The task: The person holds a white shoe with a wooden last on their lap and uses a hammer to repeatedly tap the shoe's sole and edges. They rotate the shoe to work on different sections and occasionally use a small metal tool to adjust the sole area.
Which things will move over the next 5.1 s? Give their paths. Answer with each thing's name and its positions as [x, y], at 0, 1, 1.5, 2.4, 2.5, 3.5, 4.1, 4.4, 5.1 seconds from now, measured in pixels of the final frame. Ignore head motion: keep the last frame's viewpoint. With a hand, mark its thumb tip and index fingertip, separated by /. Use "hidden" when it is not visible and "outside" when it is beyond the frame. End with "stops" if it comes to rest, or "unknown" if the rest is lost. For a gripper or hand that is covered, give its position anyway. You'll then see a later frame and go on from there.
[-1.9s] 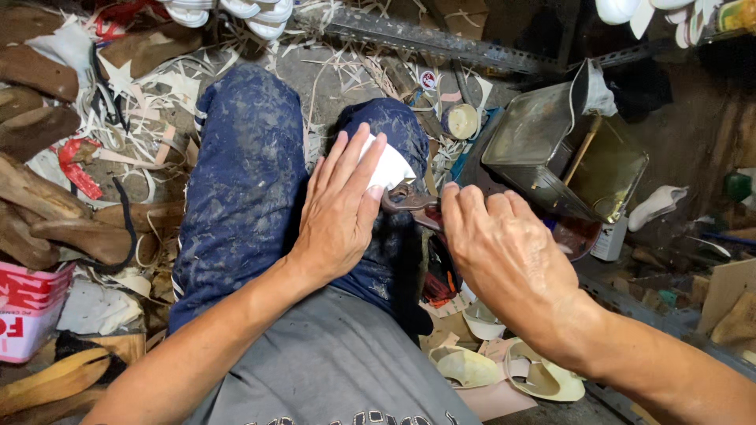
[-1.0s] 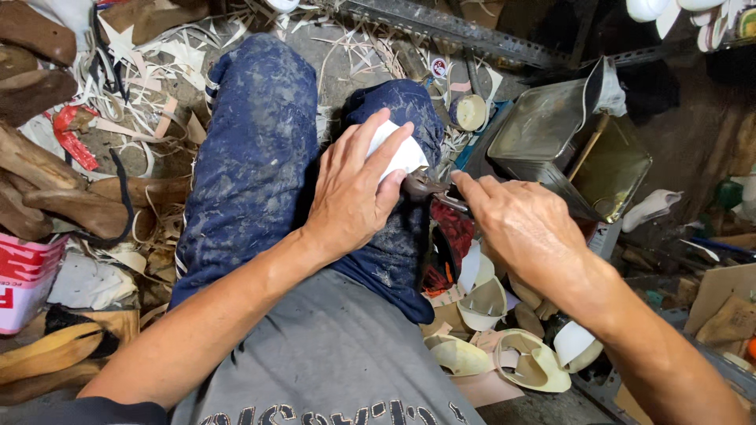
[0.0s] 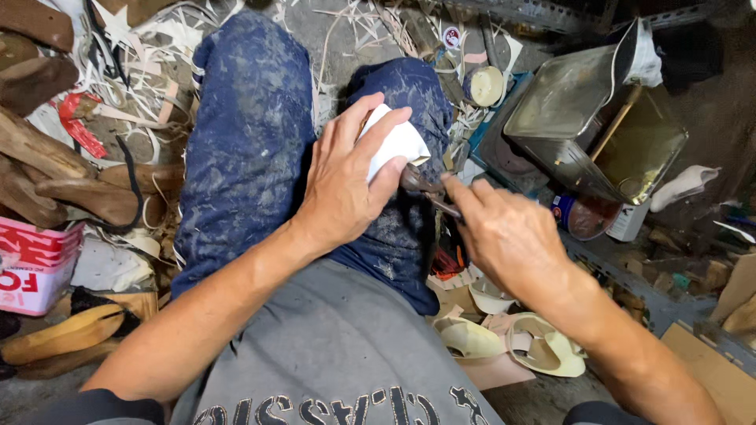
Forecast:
metal lasting pliers: [429, 192] [426, 193] [442, 186] [435, 191] [436, 191] [428, 194] [413, 215] [419, 198] [421, 212]
right hand: [467, 219]/[453, 180] [462, 219]/[434, 175] [492, 203]/[458, 175] [476, 218]/[444, 178] [481, 210]/[454, 175] [444, 211]/[426, 189] [446, 242]/[438, 203] [438, 215]/[420, 195] [444, 236]/[433, 202]

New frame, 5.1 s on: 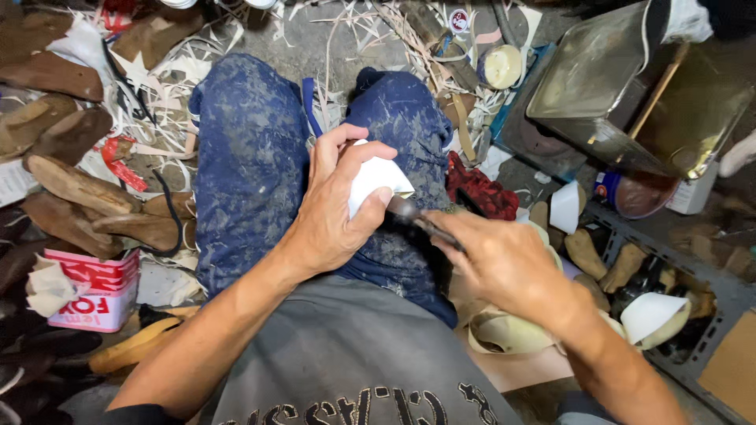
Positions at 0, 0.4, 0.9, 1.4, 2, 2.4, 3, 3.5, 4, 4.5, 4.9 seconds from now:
white shoe on wooden last: [377, 182] [377, 171] [385, 189] [397, 183] [432, 174] [430, 165] [399, 190] [382, 183] [354, 205] stops
metal lasting pliers: [424, 224] [416, 217] [414, 239] [406, 257] stops
cobbler's hammer with wooden handle: hidden hidden hidden [482, 101] hidden hidden [564, 208] [563, 142] [550, 160] [488, 206] [584, 204]
left hand: [385, 190]/[390, 151] [379, 181]/[388, 142] [392, 197]/[399, 159] [407, 200]/[405, 155] [449, 197]/[405, 134] [444, 196]/[401, 115] [426, 202]/[367, 119] [408, 199]/[335, 112] [383, 167]/[352, 95] [382, 175]/[368, 107] [406, 197]/[399, 122]
right hand: [446, 250]/[432, 216] [428, 237]/[408, 214] [421, 259]/[417, 259] [485, 203]/[463, 194] [384, 130]/[386, 108] [409, 153]/[415, 137] [499, 223]/[504, 181] [502, 177]/[496, 200] [492, 171]/[478, 230] [397, 191]/[403, 171] [532, 213]/[521, 196]

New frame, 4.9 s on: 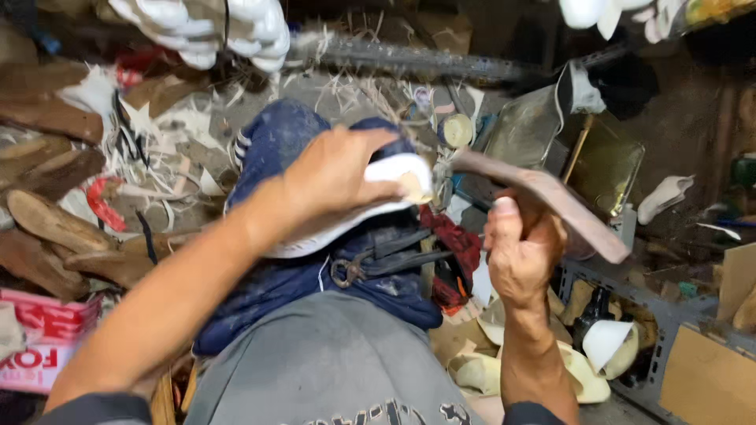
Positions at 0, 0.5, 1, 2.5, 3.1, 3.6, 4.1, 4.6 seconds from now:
white shoe on wooden last: [360, 208] [373, 205] [376, 203] [372, 198] [374, 205] [363, 215] [350, 217] [375, 208]
cobbler's hammer with wooden handle: [534, 195] [464, 218] [509, 228] [491, 221] [461, 222] [449, 236] [443, 216] [525, 195]
left hand: [404, 200]/[396, 148] [388, 224]/[369, 169] [387, 226]/[370, 172] [371, 225]/[363, 181] [375, 223]/[366, 174] [373, 242]/[350, 177] [371, 250]/[332, 168] [393, 242]/[370, 157]
right hand: [499, 204]/[490, 197] [446, 215]/[445, 195] [462, 216]/[464, 210] [466, 222]/[453, 256] [440, 224]/[437, 211] [437, 234]/[431, 216] [423, 223]/[423, 205] [490, 201]/[489, 195]

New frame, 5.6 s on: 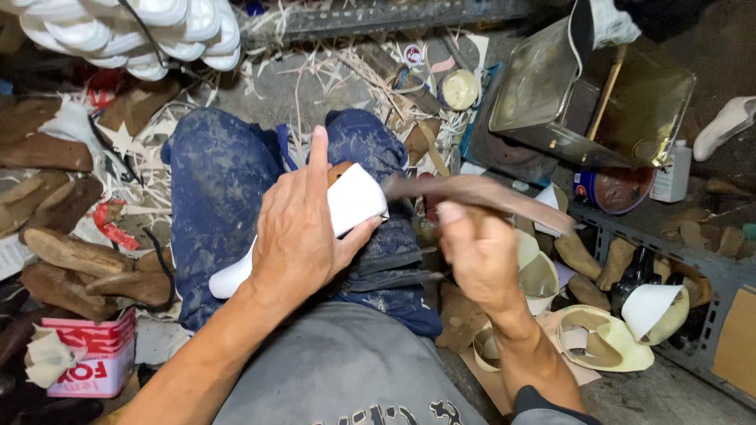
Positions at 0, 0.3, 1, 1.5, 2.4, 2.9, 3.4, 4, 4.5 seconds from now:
white shoe on wooden last: [343, 207] [358, 194] [344, 193] [346, 195] [306, 232] [272, 322] [166, 256] [209, 260] [208, 251]
metal lasting pliers: [387, 270] [387, 270] [387, 270] [387, 270] [387, 270] [387, 270] [387, 270] [385, 309] [322, 302]
cobbler's hammer with wooden handle: [477, 195] [492, 177] [507, 158] [489, 152] [429, 63] outside outside stops
left hand: [377, 220]/[317, 129] [378, 216]/[346, 141] [374, 208]/[320, 139] [377, 212]/[321, 141] [342, 270]/[266, 173] [305, 354]/[209, 293] [190, 283]/[139, 235] [149, 249]/[123, 195] [203, 253]/[151, 184]
right hand: [452, 207]/[440, 199] [468, 191]/[461, 221] [457, 182]/[445, 190] [450, 178]/[462, 213] [410, 90]/[424, 107] outside [334, 172]/[364, 172] [389, 327]/[375, 307] [311, 332]/[309, 325]

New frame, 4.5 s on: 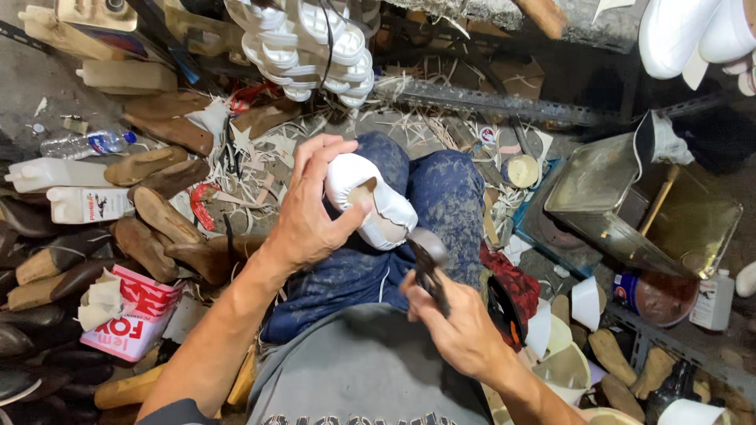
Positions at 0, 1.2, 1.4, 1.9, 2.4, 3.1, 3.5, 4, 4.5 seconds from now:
white shoe on wooden last: [369, 202] [360, 203] [355, 202] [365, 220] [351, 211] [345, 217] [359, 192] [368, 186] [371, 187]
metal lasting pliers: [429, 272] [402, 278] [399, 269] [399, 290] [386, 270] [371, 278] [375, 257] [382, 247] [383, 255]
left hand: [364, 202]/[354, 144] [335, 196]/[351, 172] [332, 158]/[342, 129] [328, 161]/[365, 158] [312, 145]/[349, 149] [326, 237]/[325, 196] [324, 205]/[331, 169] [338, 208]/[349, 177] [339, 211]/[350, 180]
right hand: [418, 291]/[407, 292] [434, 295]/[408, 265] [397, 295]/[379, 279] [400, 313]/[372, 307] [386, 288]/[379, 276] [378, 295]/[379, 290] [376, 278]/[367, 265] [398, 265]/[397, 258] [401, 259]/[391, 247]

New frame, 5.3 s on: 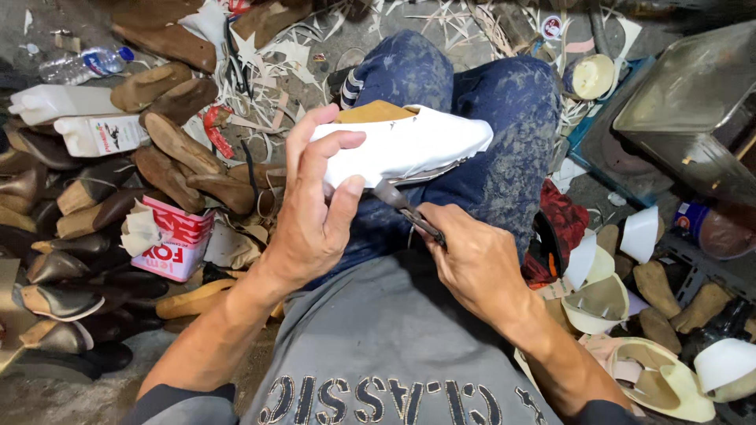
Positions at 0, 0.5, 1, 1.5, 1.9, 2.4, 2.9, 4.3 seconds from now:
white shoe on wooden last: [402, 143] [403, 156] [389, 155] [481, 142] [466, 138] [465, 130] [459, 131] [410, 148]
metal lasting pliers: [410, 213] [394, 225] [423, 229] [475, 264] [475, 264] hidden hidden hidden
cobbler's hammer with wooden handle: hidden hidden hidden outside outside [488, 167] [474, 167] [494, 94]
left hand: [352, 180]/[355, 139] [366, 196]/[365, 157] [349, 189]/[336, 151] [423, 131]/[415, 97] [413, 122]/[426, 103] [380, 121]/[423, 103] [365, 115]/[417, 105] [332, 122]/[378, 57]
right hand: [427, 234]/[416, 216] [414, 252]/[407, 226] [446, 257]/[451, 241] outside outside [470, 171]/[471, 163] [461, 188]/[461, 172] [469, 123]/[493, 151]

